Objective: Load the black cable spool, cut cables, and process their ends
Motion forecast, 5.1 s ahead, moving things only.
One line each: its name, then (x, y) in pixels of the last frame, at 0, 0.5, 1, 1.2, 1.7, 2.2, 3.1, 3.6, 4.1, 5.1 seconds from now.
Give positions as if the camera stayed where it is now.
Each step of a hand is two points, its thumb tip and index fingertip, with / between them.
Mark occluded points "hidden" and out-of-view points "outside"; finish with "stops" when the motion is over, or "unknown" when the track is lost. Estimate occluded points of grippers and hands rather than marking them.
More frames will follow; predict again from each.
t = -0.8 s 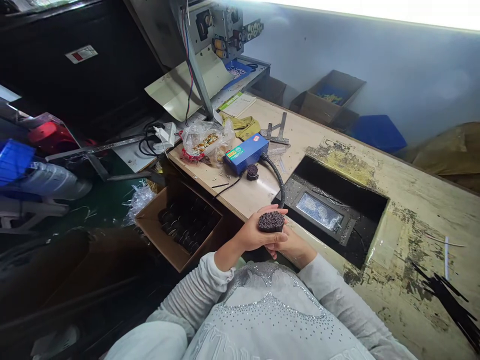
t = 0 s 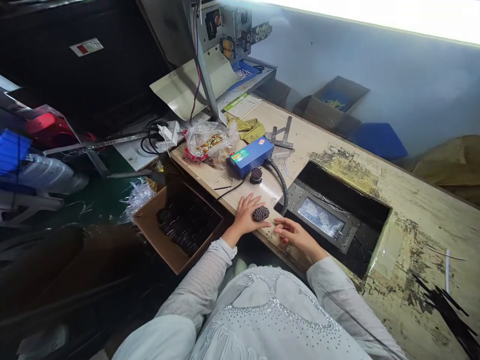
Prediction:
bundle of short black cables: (260, 214) (260, 214) (260, 215) (259, 214) (259, 213) (259, 213) (258, 212) (253, 219) (269, 213) (327, 221)
flat metal scraper: (283, 167) (283, 169) (288, 169) (305, 169) (321, 205) (319, 200) (327, 187) (292, 166) stops
left hand: (271, 227)/(266, 205) (270, 227)/(264, 204) (270, 228)/(264, 204) (269, 227)/(265, 204) (269, 224)/(265, 203) (269, 225)/(265, 203) (268, 219)/(265, 206) (262, 220)/(269, 215) (279, 212)/(281, 201) (265, 210)/(264, 200)
right hand: (278, 230)/(275, 222) (285, 177)/(290, 175) (294, 177)/(295, 179) (317, 175)/(316, 175) (332, 210)/(325, 209) (331, 213)/(325, 210) (347, 205)/(344, 202) (297, 169)/(298, 166) (283, 206)/(277, 211) (329, 216)/(333, 218)

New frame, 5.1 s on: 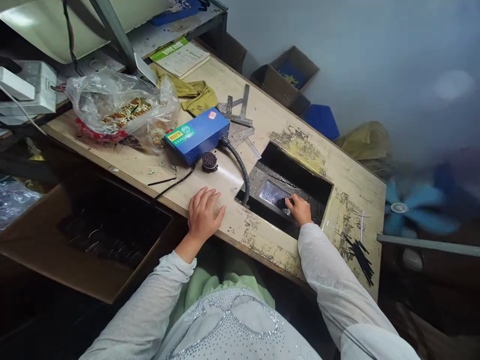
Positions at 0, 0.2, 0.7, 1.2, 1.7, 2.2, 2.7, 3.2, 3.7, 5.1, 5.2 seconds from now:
bundle of short black cables: (284, 204) (284, 203) (284, 202) (284, 200) (304, 197) (321, 209) (276, 206) (223, 217) hidden (233, 242) (237, 243)
left hand: (223, 207)/(221, 194) (223, 207)/(221, 195) (222, 207)/(221, 197) (222, 207)/(221, 197) (221, 207)/(221, 196) (221, 205)/(220, 195) (260, 233)/(257, 218) (236, 228)/(230, 204) unknown
right hand: (287, 199)/(289, 200) (286, 199)/(289, 198) (286, 197)/(290, 197) (286, 197)/(290, 196) (307, 192)/(309, 194) (331, 200)/(331, 206) (289, 201)/(286, 206) (251, 217)/(248, 213) (242, 229)/(241, 220) (251, 254)/(258, 238) (247, 254)/(256, 243)

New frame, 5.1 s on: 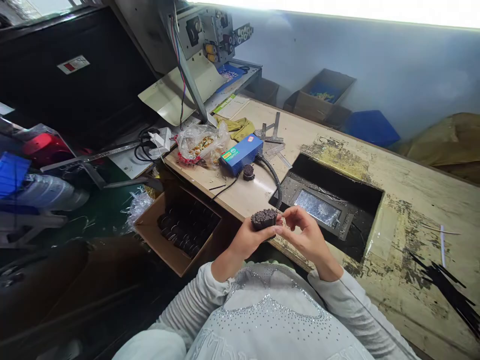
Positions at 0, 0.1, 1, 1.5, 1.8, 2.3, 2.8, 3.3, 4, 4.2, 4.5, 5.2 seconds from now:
bundle of short black cables: (264, 219) (267, 220) (266, 219) (265, 219) (265, 221) (270, 218) (282, 212) (308, 196) (312, 198) (310, 198) (311, 199) (323, 198)
left hand: (281, 229)/(280, 219) (283, 231)/(281, 223) (279, 227)/(280, 217) (280, 227)/(281, 213) (281, 229)/(280, 213) (288, 227)/(284, 214) (298, 219)/(291, 211) (311, 202)/(311, 195) (307, 200)/(310, 196) (307, 200)/(309, 196) (308, 200)/(310, 196) (338, 206)/(328, 204)
right hand: (277, 227)/(283, 220) (273, 226)/(282, 223) (279, 222)/(280, 223) (278, 223)/(273, 222) (277, 223)/(273, 222) (282, 224)/(282, 223) (301, 220)/(300, 219) (354, 242)/(351, 241) (363, 256)/(359, 253) (362, 256)/(360, 254) (361, 256)/(359, 254) (343, 226)/(338, 226)

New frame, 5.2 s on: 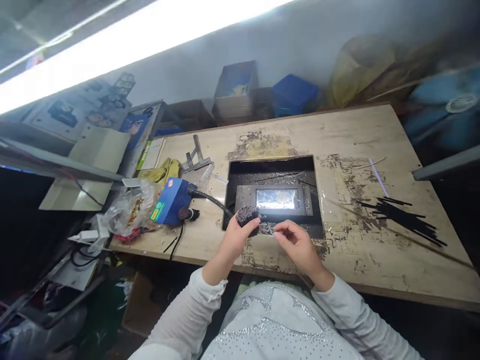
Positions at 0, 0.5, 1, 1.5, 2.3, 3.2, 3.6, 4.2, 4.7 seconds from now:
bundle of short black cables: (247, 216) (225, 255) (214, 249) (209, 254) (208, 283) (207, 282) (199, 282) (203, 288) (200, 294)
left hand: (260, 219)/(258, 216) (240, 266)/(238, 240) (224, 256)/(213, 235) (219, 258)/(207, 239) (226, 292)/(218, 261) (204, 318)/(212, 262) (201, 291)/(218, 264) (212, 302)/(206, 273) (204, 313)/(198, 283)
right hand: (276, 234)/(274, 234) (230, 261)/(238, 258) (230, 258)/(237, 254) unknown

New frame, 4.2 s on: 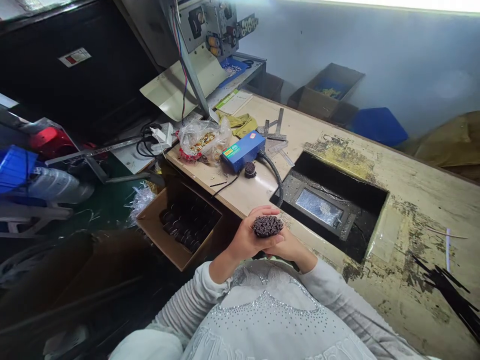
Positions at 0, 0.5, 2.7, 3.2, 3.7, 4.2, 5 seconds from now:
bundle of short black cables: (267, 227) (262, 229) (182, 205) hidden hidden hidden hidden
left hand: (284, 240)/(281, 217) (278, 243)/(272, 220) (186, 206)/(185, 204) (197, 302)/(195, 297) outside outside outside

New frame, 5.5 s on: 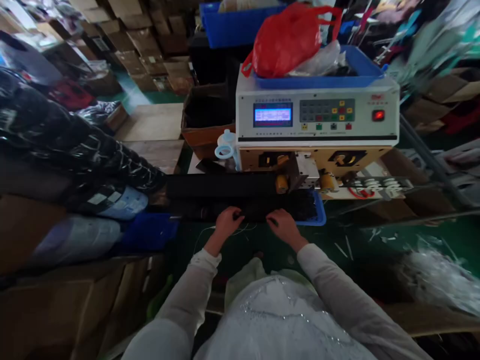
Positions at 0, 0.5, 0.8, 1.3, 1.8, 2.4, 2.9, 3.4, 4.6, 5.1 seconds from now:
bundle of short black cables: (255, 211) (254, 209) (256, 211) (263, 210) (255, 212) (262, 210) (272, 209) (271, 215) (254, 198) (291, 221)
left hand: (243, 217)/(241, 212) (246, 212)/(247, 203) (241, 203)/(247, 201) (244, 200)/(250, 199) (235, 201)/(246, 198) (245, 201)/(252, 198) (268, 222)/(269, 202) (264, 225)/(270, 217) (263, 199)/(261, 197) (304, 231)/(300, 233)
right hand: (269, 221)/(267, 221) (261, 214)/(261, 203) (268, 211)/(267, 204) (278, 204)/(274, 199) (263, 215)/(259, 212) (270, 214)/(275, 199) (280, 215)/(280, 201) (291, 222)/(286, 216) (267, 199)/(266, 197) (302, 225)/(300, 227)

